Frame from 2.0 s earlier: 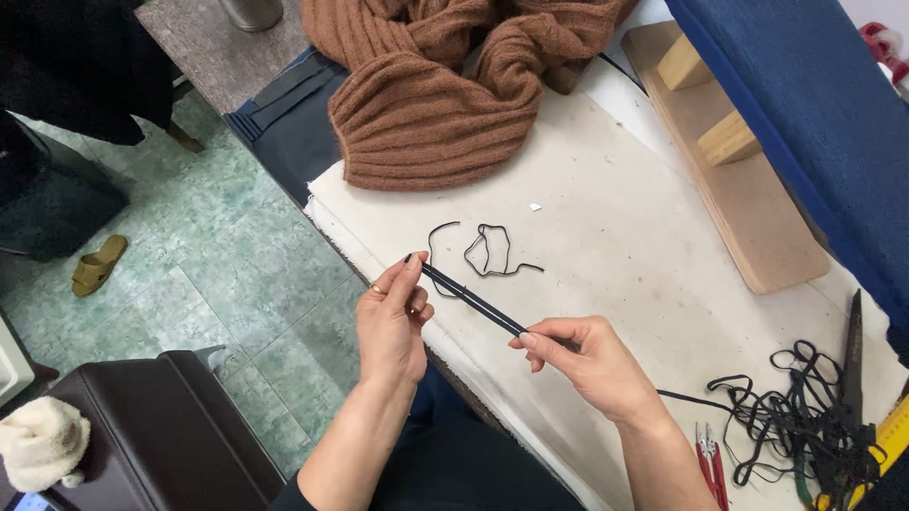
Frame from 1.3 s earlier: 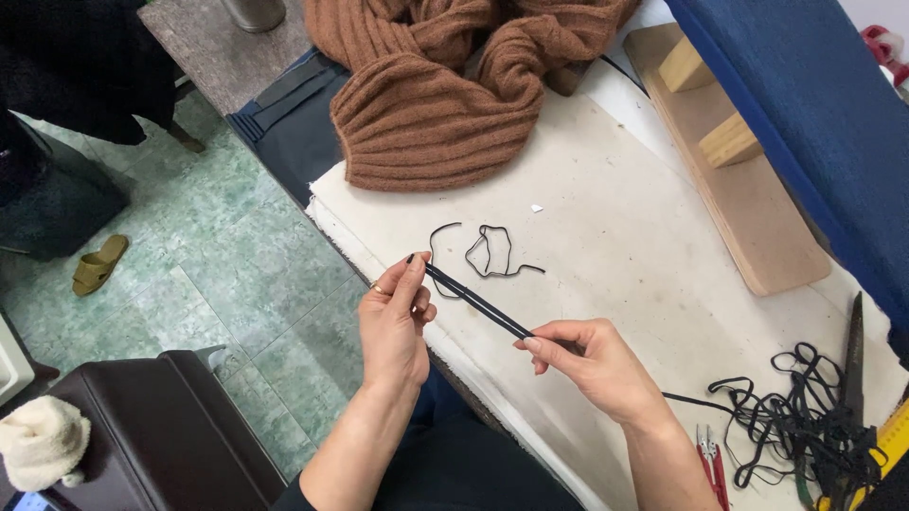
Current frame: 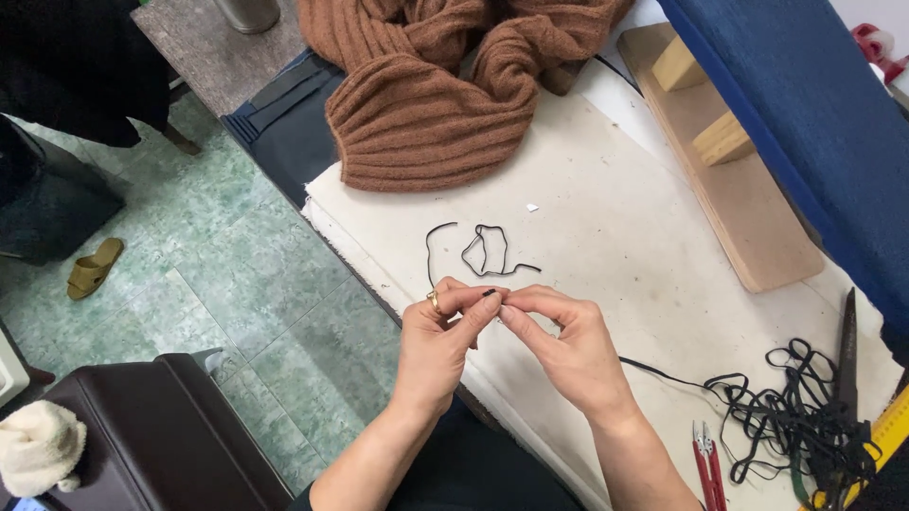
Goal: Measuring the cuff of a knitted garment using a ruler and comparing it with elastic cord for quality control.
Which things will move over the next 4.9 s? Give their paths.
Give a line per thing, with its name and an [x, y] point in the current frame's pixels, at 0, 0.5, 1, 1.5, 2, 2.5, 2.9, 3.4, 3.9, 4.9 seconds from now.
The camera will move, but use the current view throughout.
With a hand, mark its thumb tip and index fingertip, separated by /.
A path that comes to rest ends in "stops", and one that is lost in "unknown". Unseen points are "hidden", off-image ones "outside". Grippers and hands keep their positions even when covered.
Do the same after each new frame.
short black elastic cord piece: [493, 297] [496, 300] [513, 340] [428, 267] [462, 331] [489, 342] [499, 312] [506, 311] [503, 318] [524, 298]
left hand: [498, 298]/[499, 287] [502, 301]/[502, 290] [503, 301]/[503, 291] [413, 261]/[421, 261] [470, 288]/[486, 282] [494, 306]/[516, 293] [495, 313]/[510, 294] [505, 321]/[512, 302] [491, 327]/[501, 337] [461, 309]/[461, 311]
right hand: [499, 310]/[485, 311] [500, 311]/[486, 315] [497, 317]/[487, 320] [643, 263]/[643, 241] [522, 306]/[505, 292] [497, 317]/[489, 339] [511, 305]/[502, 308] [515, 309]/[511, 312] [550, 300]/[544, 288] [612, 279]/[600, 260]

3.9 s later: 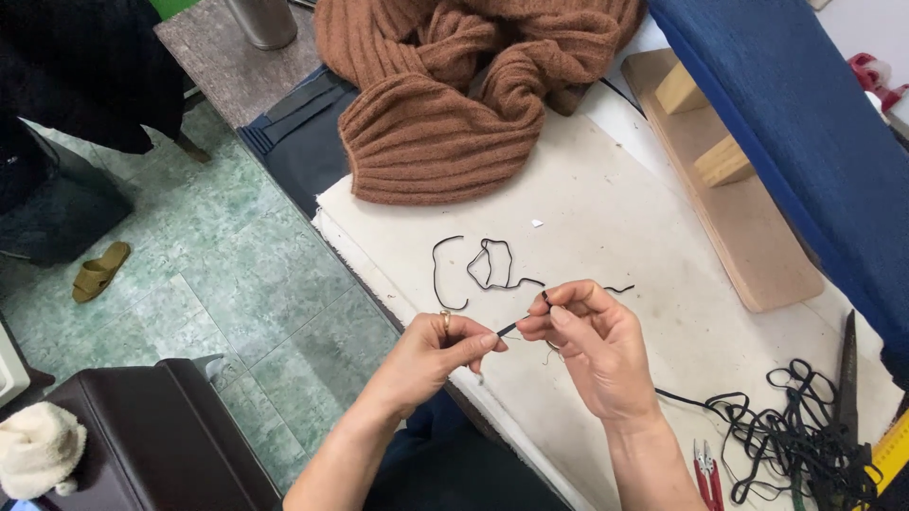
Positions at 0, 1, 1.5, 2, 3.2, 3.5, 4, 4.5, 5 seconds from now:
short black elastic cord piece: [508, 329] [529, 310] [536, 324] [539, 320] [526, 343] stops
left hand: [496, 338]/[506, 348] [467, 320]/[466, 322] [516, 342]/[539, 325] [476, 333]/[477, 329] [480, 347]/[491, 339] [487, 349]/[491, 341] [489, 349]/[489, 344] [487, 347]/[488, 345] [478, 339]/[479, 341]
right hand: [554, 313]/[548, 301] [615, 294]/[604, 275] [540, 328]/[534, 323] [617, 293]/[611, 291] [503, 343]/[511, 354] [506, 344]/[511, 353] [503, 341]/[510, 352] [503, 343]/[512, 356] [499, 351]/[505, 351]

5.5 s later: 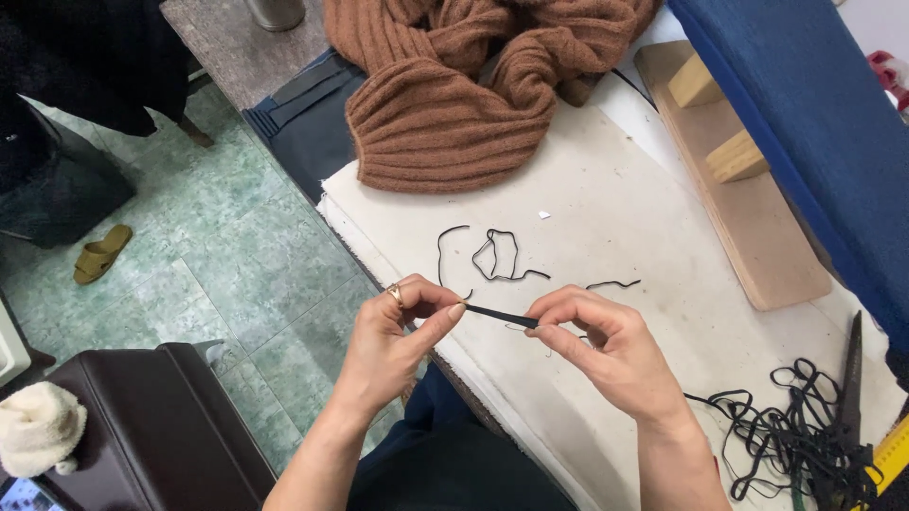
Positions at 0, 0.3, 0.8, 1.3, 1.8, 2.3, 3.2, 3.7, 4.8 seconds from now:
short black elastic cord piece: [501, 315] [503, 314] [504, 314] [502, 311] [505, 308] [513, 334] [551, 350] [526, 320] [515, 306]
tangled bundle of black elastic cord: [797, 437] [797, 437] [797, 437] [797, 437] [797, 437] [797, 437] [797, 437] [786, 437] [736, 328]
left hand: [458, 307]/[459, 313] [460, 309]/[460, 312] [461, 312]/[461, 316] [457, 312]/[457, 312] [458, 308]/[458, 308] [518, 338]/[533, 316] [545, 362]/[543, 360] [527, 340]/[524, 345] [513, 319]/[512, 319]
right hand: [538, 328]/[535, 340] [540, 328]/[543, 335] [545, 325]/[555, 325] [546, 320]/[543, 322] [554, 320]/[555, 332] [529, 335]/[536, 343] [570, 353]/[571, 363] [774, 424]/[827, 396] [771, 360]/[769, 349]

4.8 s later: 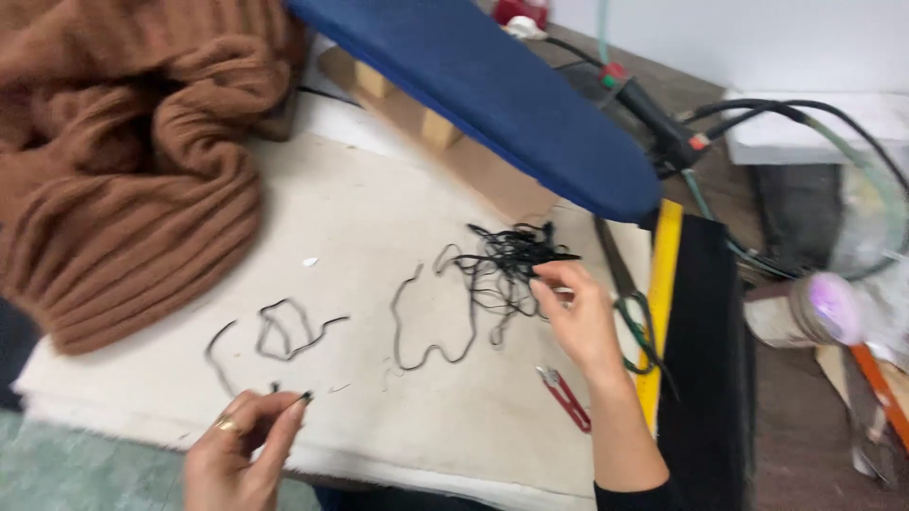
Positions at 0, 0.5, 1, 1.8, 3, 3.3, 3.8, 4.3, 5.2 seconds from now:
short black elastic cord piece: [294, 395] [300, 385] [308, 398] [216, 441] [203, 503] [202, 504] [198, 502] [196, 502] [180, 501]
small white chalk piece: [310, 261] [310, 261] [310, 261] [302, 268] [216, 478] [207, 492] outside outside [193, 496]
left hand: [298, 409]/[299, 408] [301, 397]/[302, 397] [305, 411]/[311, 411] [211, 448]/[221, 451] outside/[212, 510] outside/[210, 510] outside outside/[199, 509] outside/[168, 496]
right hand: [536, 284]/[532, 275] [658, 301]/[654, 304] [551, 293]/[548, 294] [306, 269]/[310, 267] [228, 480]/[205, 479] [214, 500]/[204, 494] [192, 506]/outside outside [200, 490]/[197, 492]

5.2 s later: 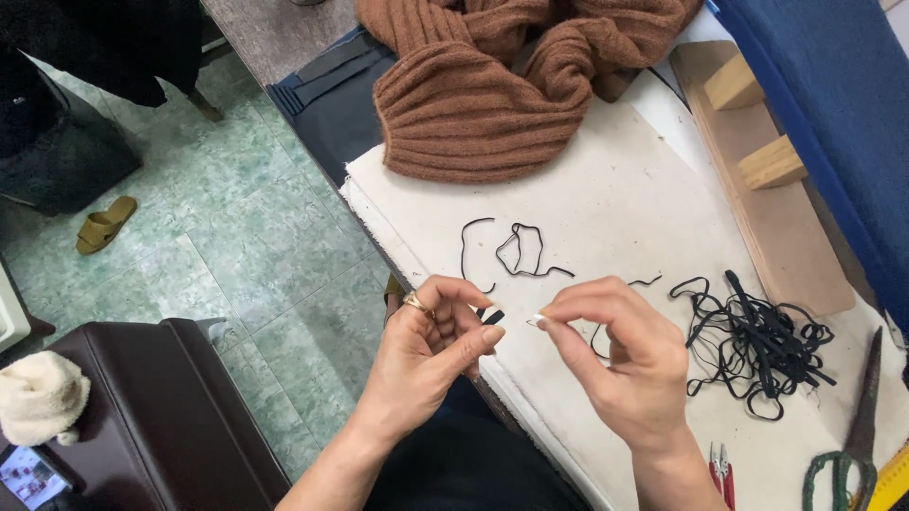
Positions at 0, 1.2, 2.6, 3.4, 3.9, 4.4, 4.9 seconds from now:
short black elastic cord piece: [491, 317] [509, 313] [499, 318] [459, 193] [471, 224] stops
short black elastic cord piece: [463, 254] [463, 254] [463, 254] [463, 254] [477, 243] [507, 313] [520, 309]
small white chalk piece: [535, 321] [539, 324] [515, 325] [564, 295] [545, 299] hidden hidden
left hand: [496, 330]/[486, 306] [497, 330]/[495, 332] [498, 330]/[500, 337] [460, 195]/[459, 188] [469, 265]/[462, 263] [494, 307]/[492, 312] [485, 319]/[492, 307]
right hand: [545, 320]/[546, 320] [542, 329]/[543, 331] [517, 330]/[529, 335] [564, 303]/[565, 303] [545, 284]/[538, 283] [522, 301]/[513, 336] [526, 331]/[518, 333]

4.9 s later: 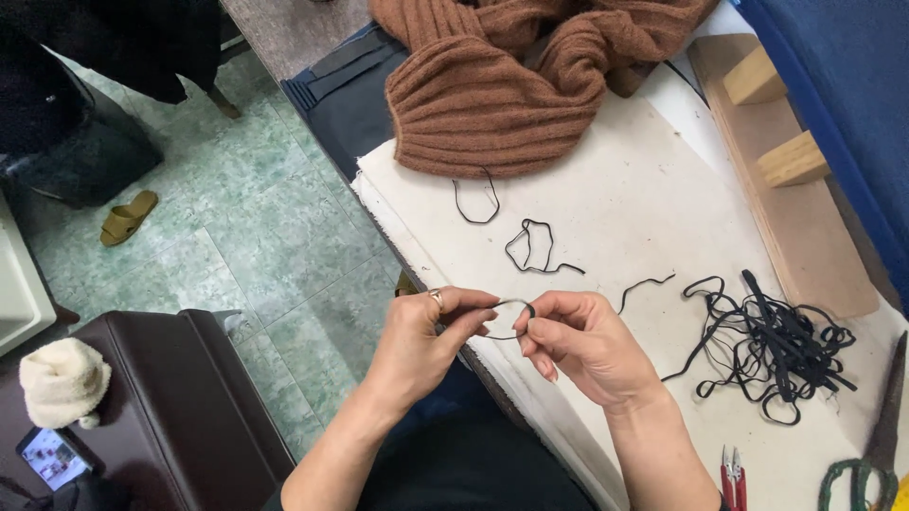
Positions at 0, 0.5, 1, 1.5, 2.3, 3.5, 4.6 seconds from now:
short black elastic cord piece: [523, 305] [519, 300] [518, 298] [523, 305] [515, 325] [523, 319] [534, 323]
left hand: [486, 314]/[494, 302] [503, 328]/[491, 315] [510, 328]/[500, 307] [507, 323]/[497, 323] [490, 328]/[488, 329] [483, 321]/[487, 305] [497, 326]/[500, 310]
right hand: [528, 327]/[520, 329] [513, 311]/[511, 310] [515, 304]/[517, 299] [517, 315]/[521, 312] [499, 333]/[501, 331] [513, 324]/[516, 332] [511, 325]/[513, 330]

